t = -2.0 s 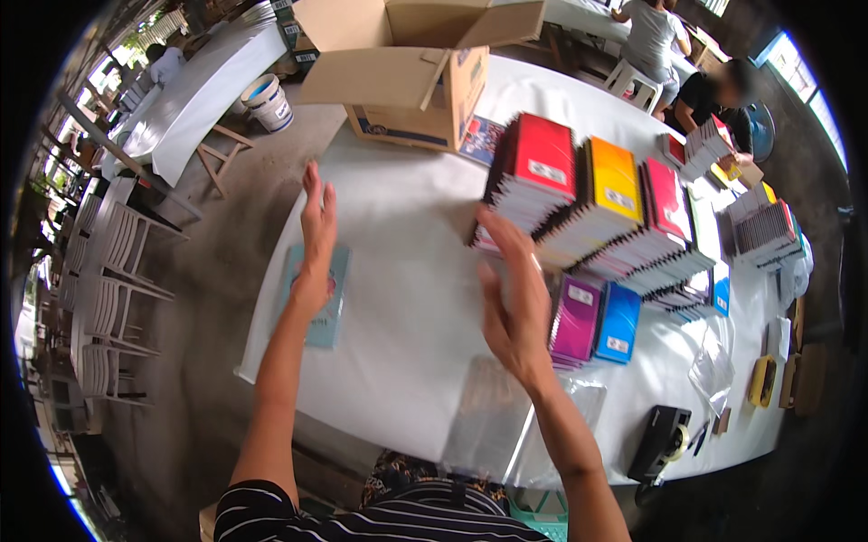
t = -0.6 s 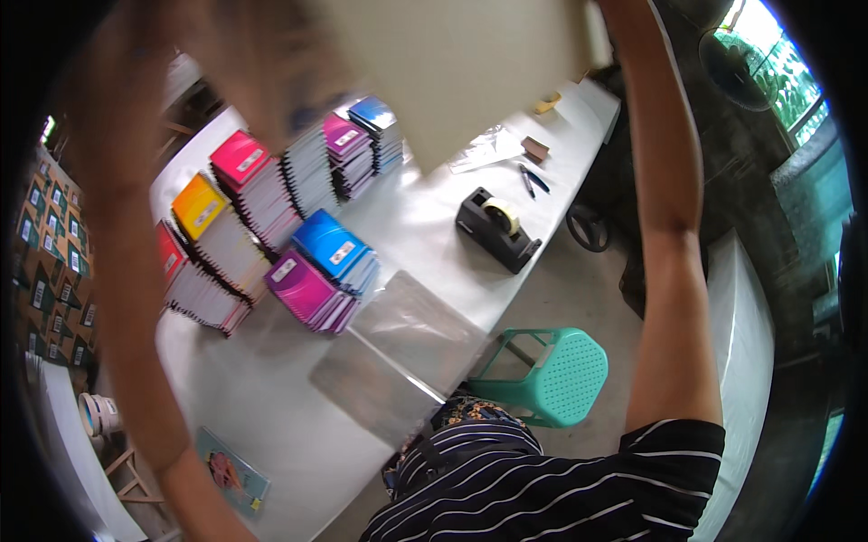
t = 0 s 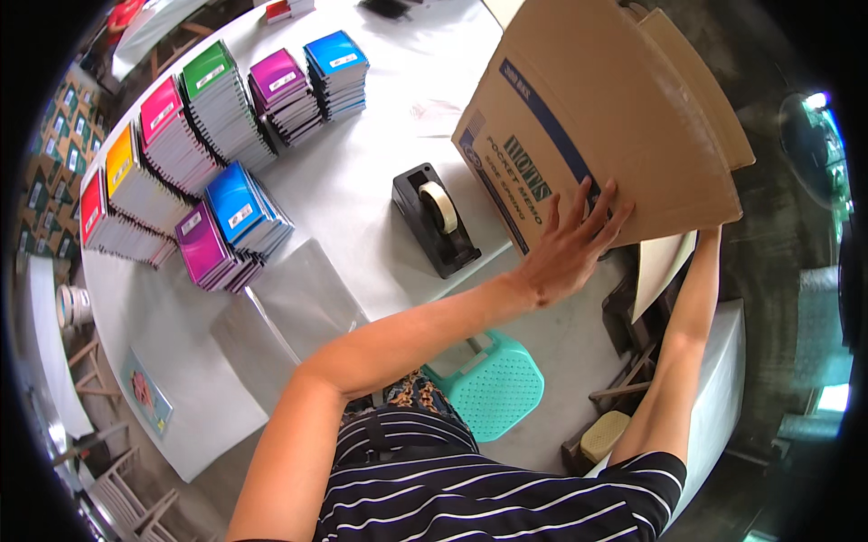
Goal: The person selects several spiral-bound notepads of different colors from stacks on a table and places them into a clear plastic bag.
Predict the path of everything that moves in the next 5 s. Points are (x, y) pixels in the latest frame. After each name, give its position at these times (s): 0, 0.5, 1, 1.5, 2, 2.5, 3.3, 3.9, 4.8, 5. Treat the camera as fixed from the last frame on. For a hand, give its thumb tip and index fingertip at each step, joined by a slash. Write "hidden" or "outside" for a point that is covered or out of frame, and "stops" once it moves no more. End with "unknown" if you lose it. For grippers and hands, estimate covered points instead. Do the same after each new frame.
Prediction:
open cardboard box: (597, 129) (595, 178) (588, 130) (664, 230) (613, 209) (592, 165) (568, 142) stops
clear plastic wrapper: (289, 322) (289, 322) (289, 322) (289, 322) (289, 322) (289, 322) (289, 322) (289, 322) (329, 323) (331, 330)
small blue-handled cutters: hidden hidden hidden (507, 159) (469, 103) stops
left hand: (590, 252)/(628, 203) (550, 289)/(588, 256) (533, 262)/(553, 214) (520, 202)/(535, 197) (502, 130)/(513, 118) (383, 102)/(392, 75) (285, 346)/(266, 321) (233, 295)/(210, 268) (339, 322)/(328, 293) (259, 241)/(267, 213)
right hand: (681, 233)/(681, 225) (675, 206)/(674, 200) (675, 177)/(674, 170) (678, 247)/(678, 239) (667, 298)/(667, 289) (699, 228)/(697, 222) (504, 256)/(509, 242) (304, 84)/(284, 78) (294, 82)/(285, 74) (300, 92)/(292, 86)

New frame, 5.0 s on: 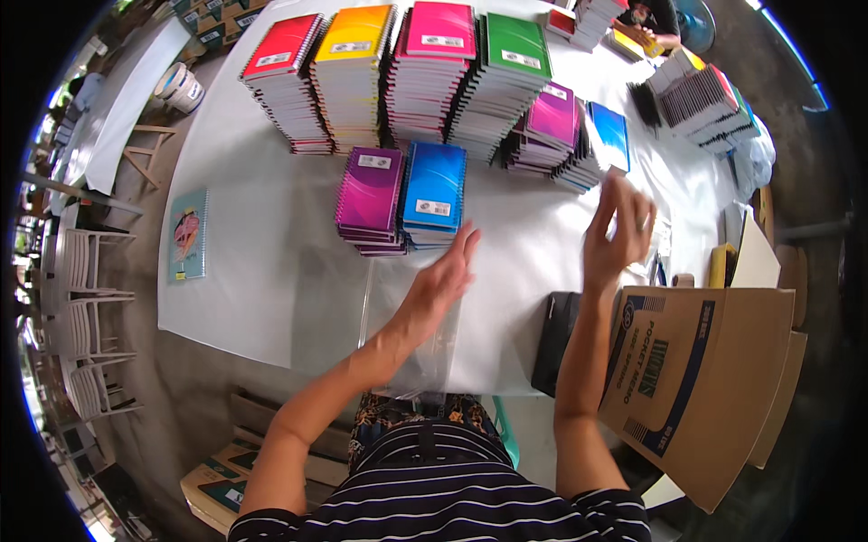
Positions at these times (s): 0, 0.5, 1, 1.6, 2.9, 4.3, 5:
purple spiral notepad: (369, 188) (401, 169) (309, 208) hidden hidden hidden hidden
purple spiral notepad: hidden hidden (369, 194) (333, 222) hidden hidden hidden
blue spiral notepad: (434, 186) (434, 186) (434, 186) (440, 186) (406, 239) (358, 122) hidden
green spiral notepad: (517, 46) (517, 46) (517, 46) (517, 46) (396, 187) (363, 183) (348, 216)
pink spiral notepad: (441, 30) (441, 30) (441, 30) (441, 30) (441, 30) (445, 27) (345, 161)
left hand: (460, 270)/(474, 239) (364, 137)/(406, 141) (272, 180)/(310, 180) (318, 191)/(344, 189) (362, 134)/(418, 152) (337, 147)/(376, 150) (305, 124)/(355, 130)
right hand: (598, 181)/(600, 171) (536, 71)/(536, 44) (382, 240)/(370, 212) (442, 230)/(439, 198) (431, 136)/(408, 126) (450, 66)/(443, 33) (380, 63)/(366, 38)

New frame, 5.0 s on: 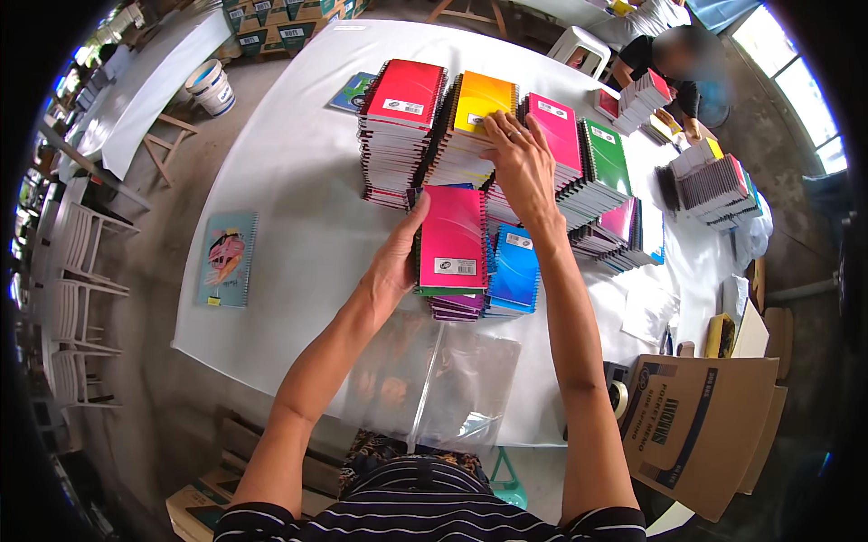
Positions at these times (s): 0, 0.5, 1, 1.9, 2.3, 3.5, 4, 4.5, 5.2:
yellow spiral notepad: (484, 106) (412, 270) (371, 254) (412, 283) (416, 291) (402, 317) (412, 291) (402, 296) (372, 312)
red spiral notepad: (406, 93) (406, 93) (401, 92) (503, 210) (458, 370) (427, 292) (431, 256) (423, 254) (382, 269)
left hand: (424, 194)/(456, 204) (363, 206)/(422, 213) (335, 220)/(370, 216) (379, 247)/(412, 244) (388, 261)/(422, 258) (403, 275)/(428, 266) (398, 239)/(421, 236) (391, 241)/(419, 238) (352, 256)/(381, 254)
right hand: (497, 147)/(492, 119) (420, 221)/(402, 220) (414, 126)/(397, 104) (550, 207)/(556, 182) (454, 300)/(461, 280) (440, 317)/(429, 296) (452, 246)/(448, 214) (467, 150)/(467, 125) (457, 302)/(464, 267)

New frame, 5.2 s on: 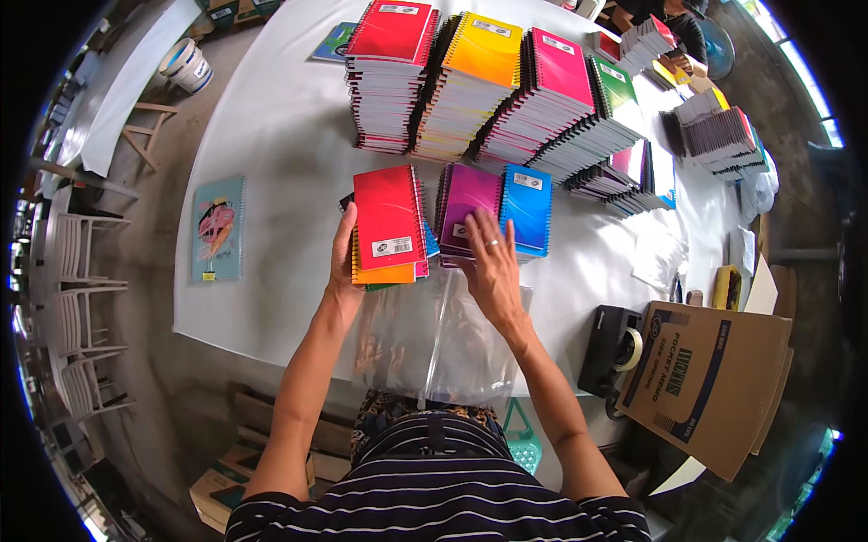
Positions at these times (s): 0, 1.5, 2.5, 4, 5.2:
red spiral notepad: (388, 217) (484, 208) (529, 257) hidden hidden
purple spiral notepad: (469, 207) (471, 274) (514, 323) hidden hidden
blue spiral notepad: (526, 210) (572, 259) (535, 318) hidden hidden
blue spiral notepad: hidden (539, 217) (595, 339) (456, 326) (442, 328)
left hand: (354, 205)/(385, 201) (442, 230)/(472, 236) (490, 277)/(525, 282) (434, 361)/(430, 314) (428, 329)/(421, 306)
right hand: (470, 248)/(476, 210) (580, 228)/(569, 218) (594, 314)/(577, 289) (440, 369)/(471, 326) (462, 338)/(465, 329)

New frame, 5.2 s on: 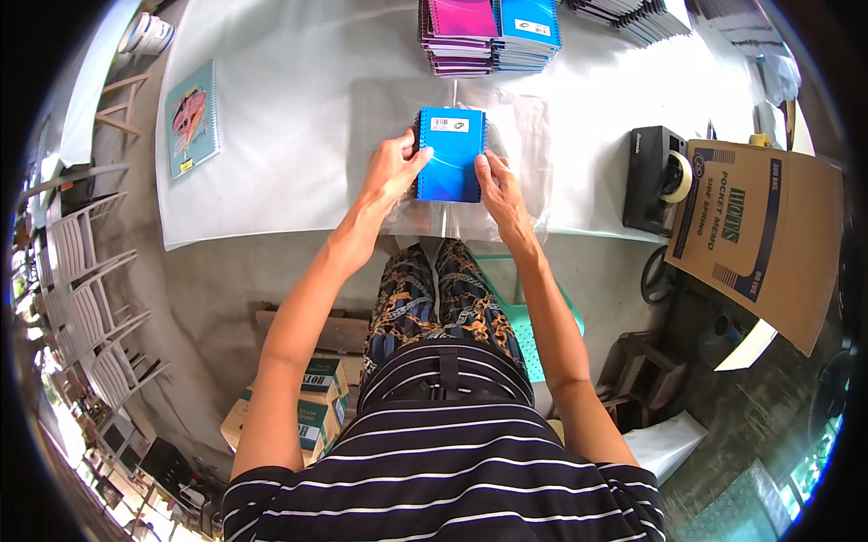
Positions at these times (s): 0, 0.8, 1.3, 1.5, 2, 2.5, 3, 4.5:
left hand: (431, 151)/(420, 134) (422, 145)/(418, 141) (431, 154)/(417, 133) (433, 155)/(408, 114) (440, 155)/(433, 120) (440, 156)/(412, 123) (378, 198)/(351, 167) (382, 168)/(397, 130)
right hand: (473, 158)/(477, 156) (533, 193)/(552, 200) (543, 195)/(553, 200) (548, 199)/(551, 197) (440, 200)/(440, 180) (479, 274)/(458, 268) (456, 185)/(445, 173) (428, 183)/(439, 181)

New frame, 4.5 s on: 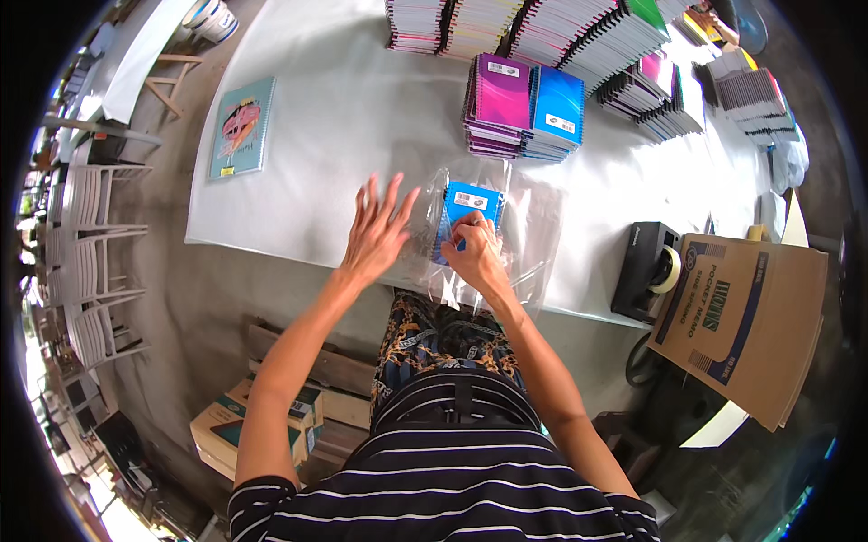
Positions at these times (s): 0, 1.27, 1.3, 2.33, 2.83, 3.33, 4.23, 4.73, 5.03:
blue spiral notepad: (468, 224) (473, 234) (473, 235) (473, 242) (472, 235) (459, 236) (464, 232) (476, 237) (476, 241)
left hand: (408, 226)/(429, 197) (462, 216)/(490, 217) (462, 217)/(491, 218) (471, 227)/(494, 226) (468, 213)/(518, 191) (466, 198)/(534, 185) (460, 212)/(533, 177) (480, 222)/(539, 172) (481, 224)/(542, 175)
right hand: (445, 249)/(455, 249) (492, 276)/(465, 251) (493, 277)/(467, 251) (494, 277)/(468, 256) (488, 269)/(477, 250) (642, 321)/(644, 320) (624, 330)/(627, 324) (481, 242)/(497, 244) (480, 238)/(497, 234)

